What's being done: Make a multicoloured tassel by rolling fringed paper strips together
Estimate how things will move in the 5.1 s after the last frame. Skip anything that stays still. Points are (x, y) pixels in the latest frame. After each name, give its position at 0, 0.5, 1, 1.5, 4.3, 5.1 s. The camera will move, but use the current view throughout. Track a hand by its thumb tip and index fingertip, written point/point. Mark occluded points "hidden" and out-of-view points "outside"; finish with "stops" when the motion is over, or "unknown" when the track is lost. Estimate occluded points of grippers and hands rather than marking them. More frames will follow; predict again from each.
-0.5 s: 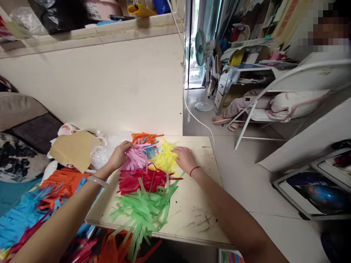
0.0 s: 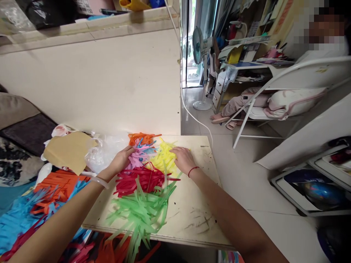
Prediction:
small pink fringed paper bunch: (138, 157) (139, 156) (128, 153) stops
left hand: (128, 158)/(138, 152) (130, 157)/(140, 150) (142, 214)/(147, 188) (104, 228)/(106, 207) unknown
right hand: (177, 158)/(169, 152) (179, 155)/(172, 147) (175, 155)/(164, 153) (145, 199)/(135, 193) outside unknown

